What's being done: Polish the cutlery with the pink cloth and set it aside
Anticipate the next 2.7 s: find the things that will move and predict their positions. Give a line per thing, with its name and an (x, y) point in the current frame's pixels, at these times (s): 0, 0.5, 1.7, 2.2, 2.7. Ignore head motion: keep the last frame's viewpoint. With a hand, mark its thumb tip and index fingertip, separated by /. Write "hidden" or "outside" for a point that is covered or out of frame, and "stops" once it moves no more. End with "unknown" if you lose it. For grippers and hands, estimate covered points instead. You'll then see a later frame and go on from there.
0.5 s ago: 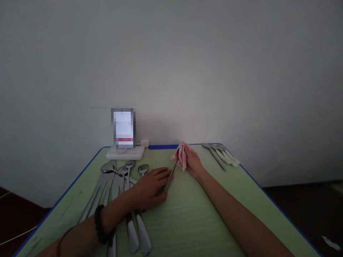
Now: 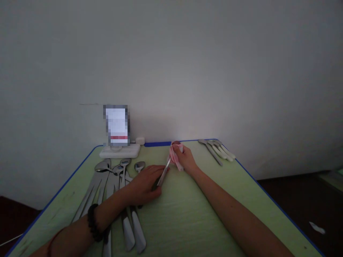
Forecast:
left hand: (159, 187)/(171, 172) (161, 185)/(170, 173) (163, 180)/(163, 183) (162, 175)/(162, 180) (162, 177)/(160, 184)

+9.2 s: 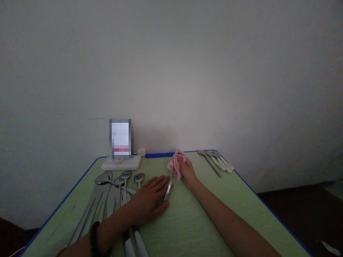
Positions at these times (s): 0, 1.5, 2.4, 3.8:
left hand: (167, 204)/(174, 186) (165, 195)/(170, 182) (164, 194)/(172, 183) (168, 202)/(173, 186)

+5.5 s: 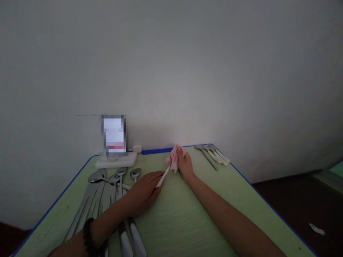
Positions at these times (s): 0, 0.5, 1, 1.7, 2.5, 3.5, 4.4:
pink cloth: (175, 158) (172, 161) (174, 158) (177, 156) (172, 160) (171, 160) (169, 166)
left hand: (159, 188)/(167, 176) (159, 188)/(164, 176) (160, 189)/(166, 178) (160, 188)/(166, 177) (162, 189)/(167, 179) (161, 185)/(164, 184) (159, 182)/(158, 188)
right hand: (178, 147)/(174, 153) (170, 152)/(168, 158) (179, 148)/(171, 157) (182, 147)/(175, 154) (175, 148)/(170, 158) (174, 148)/(169, 158) (166, 158)/(164, 164)

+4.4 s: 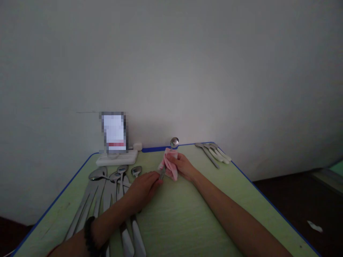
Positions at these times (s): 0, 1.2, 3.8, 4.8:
pink cloth: (170, 163) (167, 171) (170, 160) (171, 160)
round-bowled steel spoon: (167, 163) (165, 158) (165, 172) (164, 173)
left hand: (161, 180)/(159, 186) (161, 179)/(159, 186) (157, 193)/(168, 185) (157, 193)/(167, 188)
right hand: (168, 156)/(166, 162) (161, 166)/(162, 166) (169, 154)/(168, 152) (167, 156)/(166, 153)

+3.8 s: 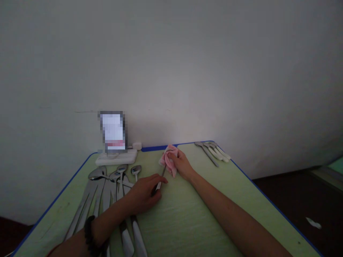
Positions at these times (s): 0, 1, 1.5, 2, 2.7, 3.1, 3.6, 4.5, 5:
pink cloth: (170, 158) (170, 159) (171, 158) (170, 160) (174, 156) (165, 161) (177, 154) (173, 157) (171, 159)
round-bowled steel spoon: (164, 171) (164, 172) (164, 172) (164, 176) (167, 169) (165, 165) (167, 166) (170, 168) (168, 169)
left hand: (156, 192)/(167, 184) (157, 192)/(167, 187) (159, 190)/(168, 187) (159, 184)/(165, 184) (161, 183)/(165, 180) (160, 181)/(165, 180) (160, 182)/(164, 183) (154, 183)/(159, 173) unknown
right hand: (168, 153)/(167, 151) (167, 155)/(166, 152) (170, 149)/(168, 152) (166, 153)/(167, 150) (177, 145)/(172, 150) (170, 148)/(163, 156) (180, 143)/(174, 149) (174, 145)/(170, 151) (172, 146)/(168, 152)

